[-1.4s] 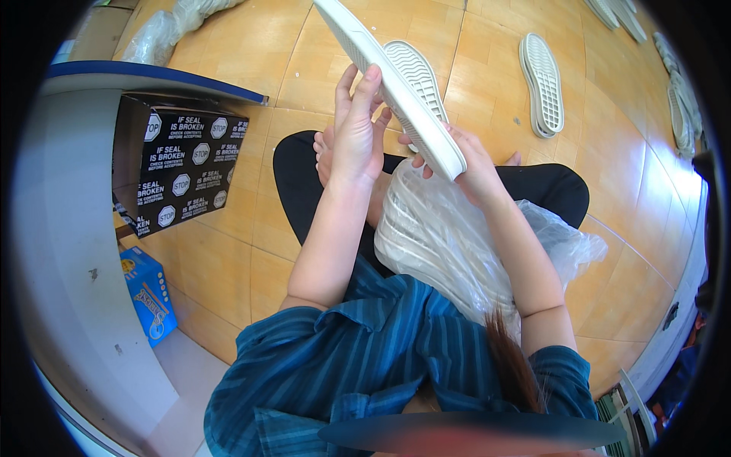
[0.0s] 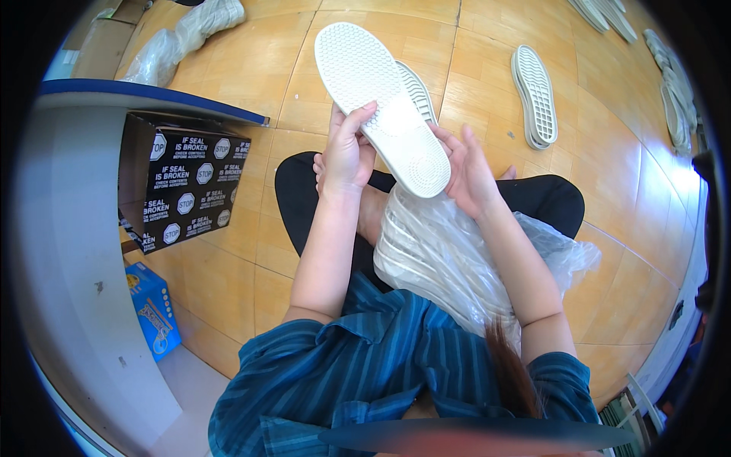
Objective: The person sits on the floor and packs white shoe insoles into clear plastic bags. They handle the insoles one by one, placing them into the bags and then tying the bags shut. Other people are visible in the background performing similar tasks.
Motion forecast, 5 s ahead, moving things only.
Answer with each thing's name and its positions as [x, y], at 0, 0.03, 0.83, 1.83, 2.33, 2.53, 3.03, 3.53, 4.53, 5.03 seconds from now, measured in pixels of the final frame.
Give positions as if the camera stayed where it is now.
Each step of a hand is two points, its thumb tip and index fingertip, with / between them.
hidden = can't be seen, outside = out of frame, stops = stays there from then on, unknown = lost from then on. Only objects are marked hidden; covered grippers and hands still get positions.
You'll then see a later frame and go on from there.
white shoe sole: [383, 107] [383, 107] [373, 110] [545, 54] [540, 85] stops
white shoe sole: [417, 94] [417, 94] [417, 94] [417, 94] [417, 107] [414, 106] [366, 102] [362, 122] [348, 105] [387, 104]
left hand: [369, 100]/[369, 86] [369, 100]/[371, 85] [325, 97]/[381, 71] [380, 124]/[382, 122] [387, 123]/[390, 120] [375, 121]/[383, 123] [319, 70]/[385, 51] [322, 76]/[393, 55] [305, 111]/[375, 80] [362, 87]/[374, 78]
right hand: [455, 130]/[425, 127] [453, 130]/[424, 127] [472, 130]/[463, 113] [532, 89]/[548, 72] [431, 130]/[444, 116] [427, 127]/[431, 118] [426, 122]/[405, 117] [428, 125]/[406, 119] [403, 167]/[400, 143] [433, 131]/[408, 125]

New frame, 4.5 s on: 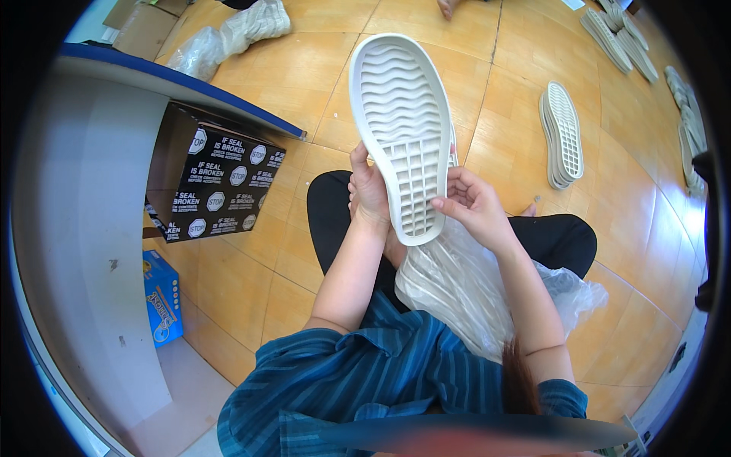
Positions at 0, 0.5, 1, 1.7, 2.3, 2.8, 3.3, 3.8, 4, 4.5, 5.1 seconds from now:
white shoe sole: [404, 139] [433, 142] [437, 150] [424, 142] [424, 133] [582, 97] [568, 128] stops
white shoe sole: hidden [451, 142] [451, 142] [451, 142] [451, 142] [451, 142] [448, 150] [452, 140] [433, 145] [421, 182] [277, 330]
left hand: [353, 136]/[417, 114] [406, 120]/[415, 112] [394, 136]/[424, 153] [406, 128]/[430, 135] [380, 135]/[419, 122] [428, 156]/[426, 152] [425, 156]/[418, 152] [409, 142]/[430, 142] [377, 120]/[425, 109] [361, 116]/[419, 103] [331, 141]/[408, 126]
right hand: [435, 200]/[434, 177] [465, 168]/[441, 160] [477, 157]/[450, 158] [431, 210]/[441, 162] [463, 168]/[442, 159] [563, 124]/[577, 110] [487, 151]/[498, 132] [462, 146]/[458, 133] [457, 154]/[450, 130] [462, 175]/[438, 161] [425, 222]/[420, 195]

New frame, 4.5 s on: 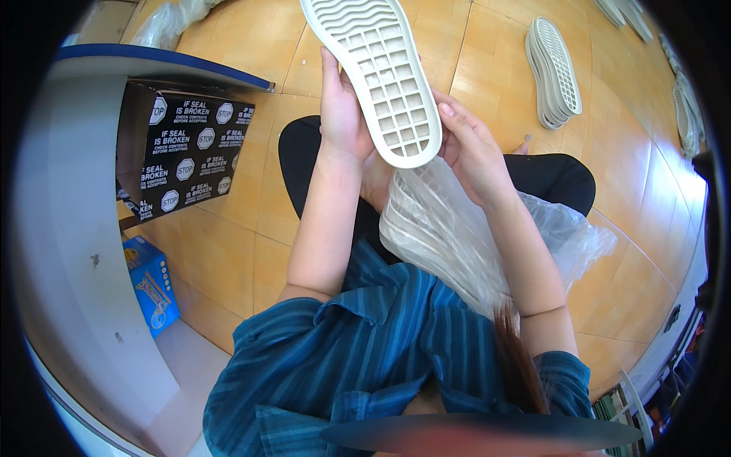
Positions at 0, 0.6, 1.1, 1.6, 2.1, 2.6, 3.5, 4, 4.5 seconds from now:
white shoe sole: [377, 64] [288, 104] [317, 80] [417, 71] [439, 75] [419, 85] [414, 64] [436, 77] [580, 30]
left hand: [324, 50]/[390, 32] [292, 80]/[379, 56] [307, 81]/[384, 62] [385, 49]/[397, 80] [375, 54]/[406, 81] [389, 65]/[407, 74] [372, 76]/[414, 52] [390, 86]/[434, 70] [427, 151]/[432, 124]
right hand: [445, 104]/[416, 93] [406, 159]/[399, 131] [414, 152]/[415, 116] [466, 119]/[430, 120] [506, 106]/[448, 100] [433, 167]/[441, 110] [458, 123]/[445, 110] [497, 111]/[462, 109] [573, 63]/[580, 48]

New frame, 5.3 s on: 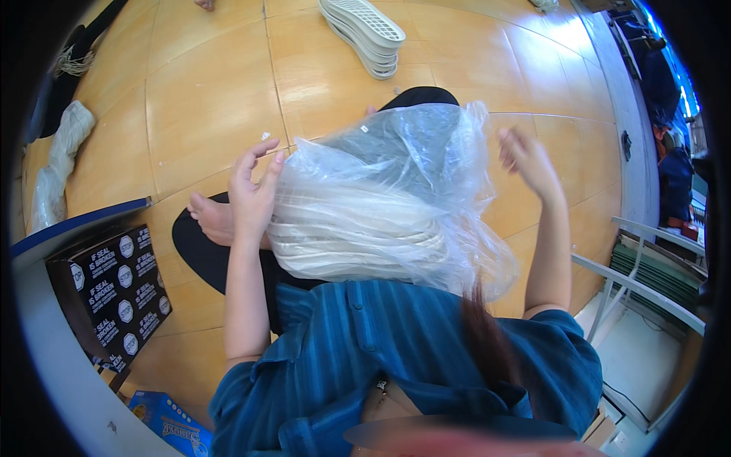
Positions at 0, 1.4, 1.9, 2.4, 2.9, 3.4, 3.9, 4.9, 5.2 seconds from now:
clear plastic bag: [391, 200] [378, 176] [340, 186] [349, 177] [282, 163] [227, 214] [238, 212] [200, 229] [200, 229]
stack of white shoe soles: [356, 231] [337, 214] [322, 216] [322, 205] [356, 172] [413, 200] [382, 115] [247, 101] [259, 111]
white shoe sole: hidden hidden hidden hidden hidden hidden hidden [234, 104] [252, 109]
left hand: [286, 158]/[275, 141] [277, 234]/[274, 243] [185, 194]/[195, 203] [219, 184]/[231, 200] [77, 244]/[83, 221] [131, 226]/[120, 225] [201, 211]/[194, 220] [215, 108]/[241, 92] [231, 114]/[241, 110]
right hand: [497, 136]/[502, 150] [403, 221]/[372, 217] [398, 201]/[360, 193] [383, 214]/[342, 204] [423, 191]/[371, 176] [484, 215]/[436, 190] [452, 133]/[412, 123] [270, 98]/[262, 83] [287, 99]/[280, 80]

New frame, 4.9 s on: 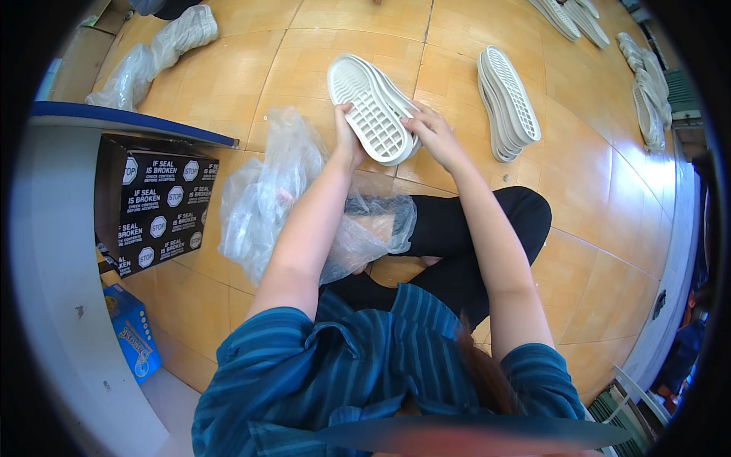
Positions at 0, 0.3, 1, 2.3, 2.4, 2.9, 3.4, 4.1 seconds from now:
stack of white shoe soles: [377, 112] [379, 124] hidden hidden hidden [379, 136] stops
white shoe sole: [367, 109] [374, 119] [365, 116] [378, 165] [378, 165] [383, 159] [384, 169] [384, 169]
left hand: [347, 101]/[375, 100] [355, 113]/[364, 113] [315, 117]/[357, 101] [336, 152]/[372, 139] [335, 152]/[370, 138] [349, 144]/[368, 131] [368, 148]/[359, 140] [367, 151]/[361, 142]
right hand: [405, 126]/[401, 106] [414, 132]/[414, 109] [421, 180]/[412, 149] [422, 209]/[412, 181] [425, 210]/[414, 181] [428, 196]/[407, 179] [420, 200]/[393, 188] [425, 197]/[396, 190]

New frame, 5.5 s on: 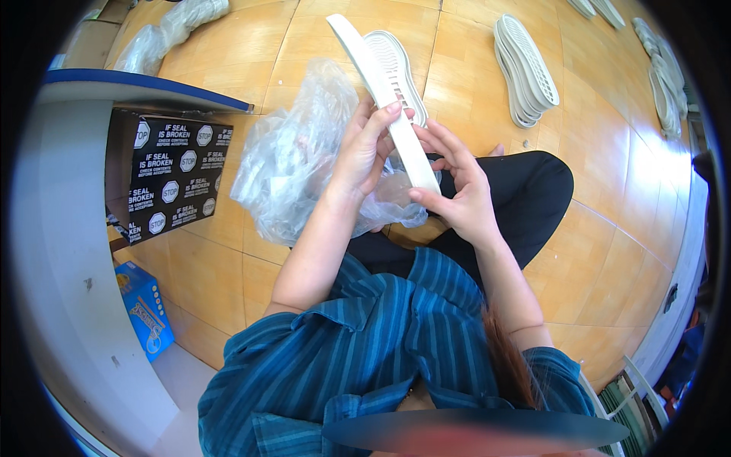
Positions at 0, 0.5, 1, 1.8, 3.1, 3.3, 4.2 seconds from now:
white shoe sole: [388, 105] [377, 112] [408, 99] [453, 76] stops
white shoe sole: [394, 72] [394, 72] [400, 75] [407, 77] [399, 111] [398, 111] [372, 86]
left hand: [391, 103]/[398, 95] [357, 113]/[390, 82] [392, 99]/[399, 86] [401, 121]/[395, 107] [357, 98]/[411, 88] [356, 98]/[413, 87] [320, 91]/[383, 67]
right hand: [414, 189]/[432, 125] [437, 158]/[411, 146] [469, 131]/[442, 115] [434, 110]/[434, 90] [444, 151]/[432, 124] [446, 151]/[434, 125] [640, 402]/[630, 411]

